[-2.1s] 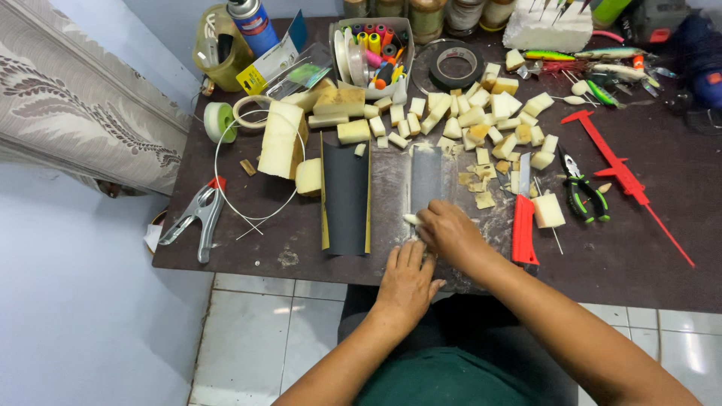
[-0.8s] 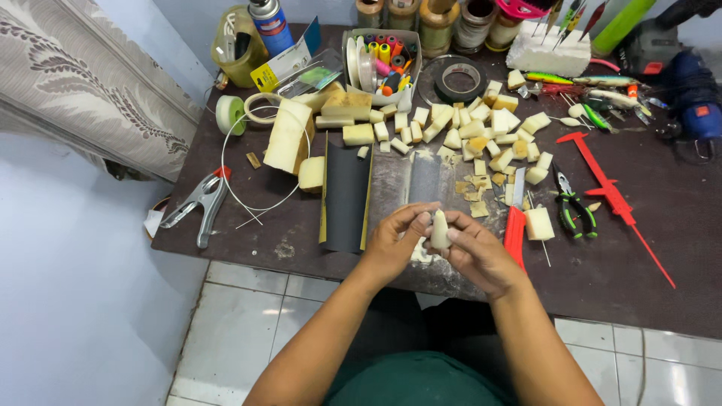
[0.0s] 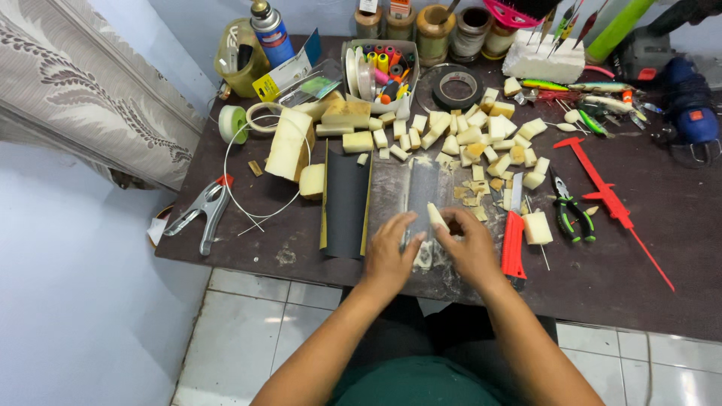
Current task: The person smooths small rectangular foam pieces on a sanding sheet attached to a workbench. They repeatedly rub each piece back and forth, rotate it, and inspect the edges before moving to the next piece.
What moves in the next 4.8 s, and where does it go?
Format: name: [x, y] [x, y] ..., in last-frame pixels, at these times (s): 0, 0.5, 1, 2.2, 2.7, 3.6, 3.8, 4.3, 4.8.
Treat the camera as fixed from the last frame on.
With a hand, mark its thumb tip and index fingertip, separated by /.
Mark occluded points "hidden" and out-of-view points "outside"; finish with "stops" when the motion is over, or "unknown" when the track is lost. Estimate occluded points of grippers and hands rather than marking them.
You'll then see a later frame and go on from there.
cone-shaped foam piece on a wire: [437, 218] [426, 167] [416, 227] [420, 164] [414, 237] [413, 213] [415, 216] [417, 194] [422, 177]
left hand: [426, 237]/[420, 221] [427, 277]/[426, 258] [428, 280]/[427, 259] [428, 288]/[426, 256] stops
right hand: [432, 228]/[434, 218] [433, 179]/[433, 175] [425, 240]/[424, 231] [431, 174]/[427, 169] [417, 242]/[424, 242] [419, 217]/[424, 219] [418, 226]/[425, 226] [422, 200]/[427, 200] [431, 192]/[424, 183]

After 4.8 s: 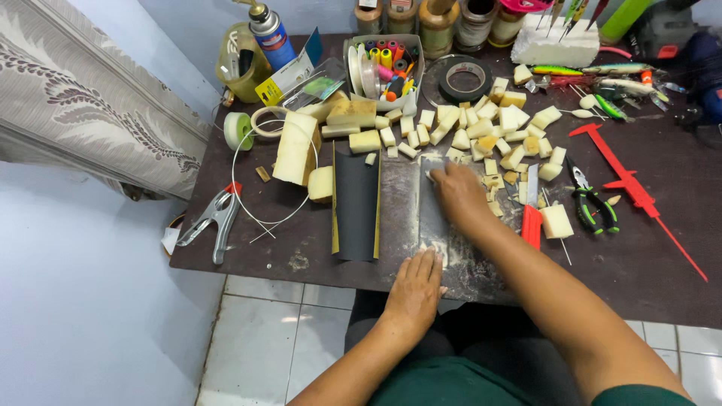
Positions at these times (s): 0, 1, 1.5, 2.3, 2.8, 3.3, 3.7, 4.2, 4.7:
cone-shaped foam piece on a wire: [430, 175] [430, 159] [428, 226] [430, 175] [430, 184] [431, 175] [424, 218] [431, 168] [424, 208]
left hand: [443, 289]/[439, 256] [443, 290]/[439, 257] [444, 291]/[440, 255] [443, 291]/[440, 257] [444, 292]/[440, 258] [443, 290]/[439, 256] [450, 291]/[440, 254] [451, 297]/[444, 259] [455, 300]/[441, 258]
right hand: [440, 190]/[432, 180] [441, 174]/[439, 165] [432, 238]/[432, 226] [440, 193]/[435, 190] [437, 195]/[441, 191] [439, 186]/[438, 180] [427, 218]/[437, 222] [443, 178]/[438, 168] [434, 211]/[436, 209]

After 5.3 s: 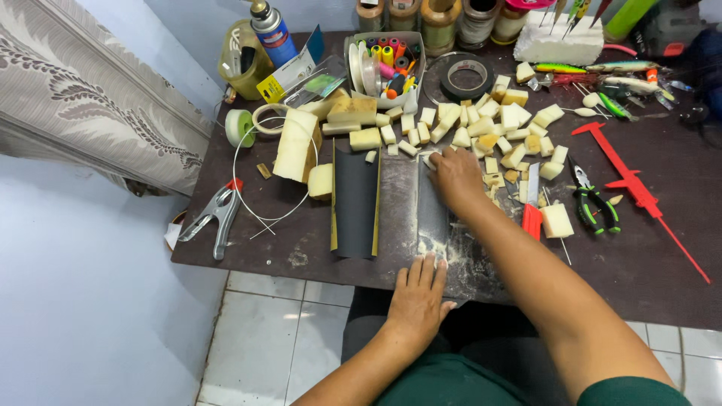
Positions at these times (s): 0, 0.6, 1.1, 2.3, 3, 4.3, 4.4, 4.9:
cone-shaped foam piece on a wire: [430, 161] [423, 203] [425, 177] [446, 223] [428, 216] [428, 162] [428, 161] [425, 230]
left hand: [453, 302]/[443, 260] [452, 306]/[442, 261] [450, 306]/[443, 262] [452, 234]/[450, 217] [446, 291]/[438, 255] [450, 303]/[440, 258] stops
right hand: [431, 171]/[433, 165] [422, 213]/[430, 216] [429, 188]/[431, 182] [454, 228]/[450, 208] [437, 220]/[438, 220] [437, 173]/[436, 169] [440, 171]/[438, 168] [426, 241]/[433, 235]

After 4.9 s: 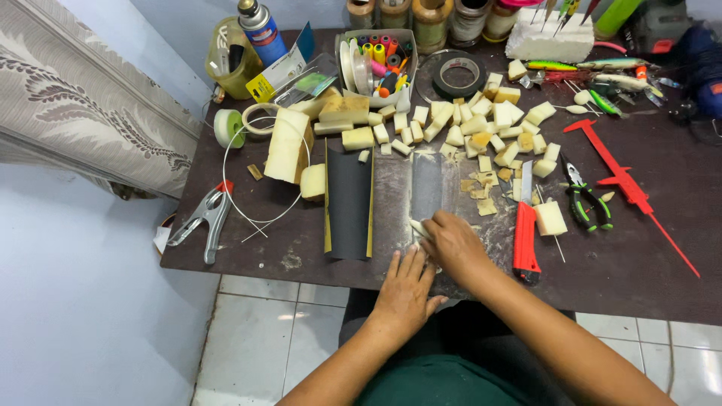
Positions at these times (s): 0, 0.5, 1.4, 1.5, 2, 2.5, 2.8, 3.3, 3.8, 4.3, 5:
cone-shaped foam piece on a wire: [419, 228] [420, 167] [416, 164] [416, 163] [422, 224] [458, 223] [448, 221] [452, 223] [443, 229] [422, 199] [417, 218]
left hand: [444, 299]/[435, 260] [443, 300]/[436, 256] [441, 300]/[436, 256] [441, 300]/[435, 257] [444, 299]/[434, 257] [427, 235]/[438, 233] [456, 229]/[452, 214] [463, 234]/[458, 214] [428, 221]/[434, 219] [434, 274]/[428, 245] [447, 289]/[434, 258]
right hand: [420, 239]/[427, 233] [429, 176]/[427, 169] [426, 177]/[422, 165] [426, 174]/[424, 163] [430, 238]/[427, 236] [465, 217]/[449, 210] [460, 223]/[457, 217] [450, 237]/[455, 215] [440, 240]/[443, 223] [428, 219]/[427, 213] [421, 225]/[427, 223]

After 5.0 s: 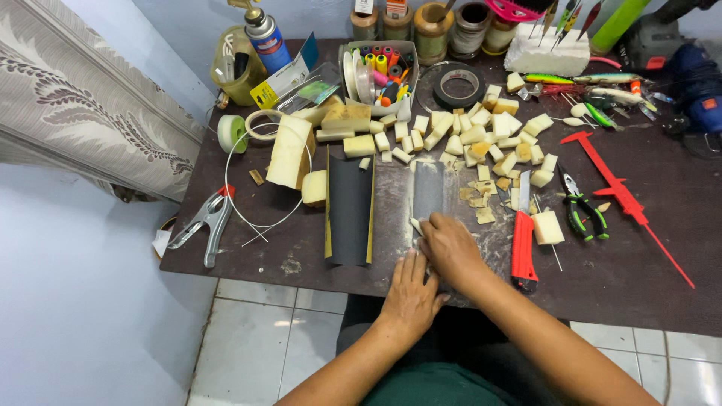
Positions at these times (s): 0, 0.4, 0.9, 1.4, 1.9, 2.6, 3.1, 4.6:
cone-shaped foam piece on a wire: [416, 226] [421, 171] [417, 236] [422, 172] [415, 236] [422, 187] stops
right hand: [420, 233]/[426, 231] [435, 188]/[429, 178] [422, 241]/[430, 244] [432, 180]/[432, 178] [421, 247]/[425, 241] [430, 196]/[434, 197] [426, 197]/[425, 191] [430, 193]/[434, 187]

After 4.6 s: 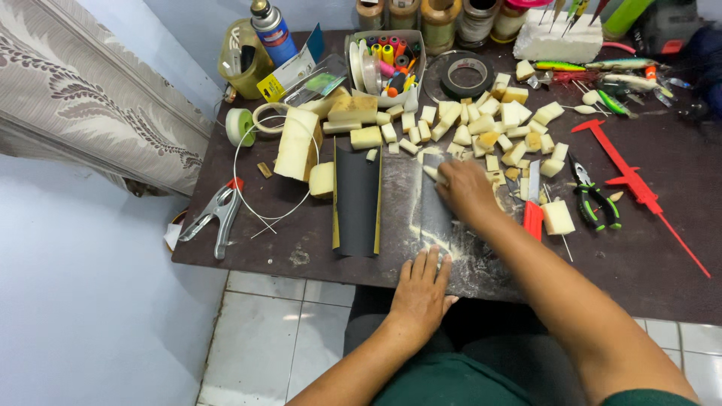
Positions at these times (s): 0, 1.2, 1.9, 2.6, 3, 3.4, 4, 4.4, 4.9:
cone-shaped foam piece on a wire: [431, 173] [425, 213] [434, 155] [431, 177] [430, 180] [426, 210] [433, 172] [424, 207] [432, 163]
right hand: [438, 184]/[442, 178] [431, 217]/[438, 221] [435, 174]/[443, 165] [434, 191]/[437, 195] [437, 187]/[442, 194] [428, 223]/[432, 220] [437, 185]/[443, 182] [427, 221]/[432, 215] [440, 172]/[442, 171]

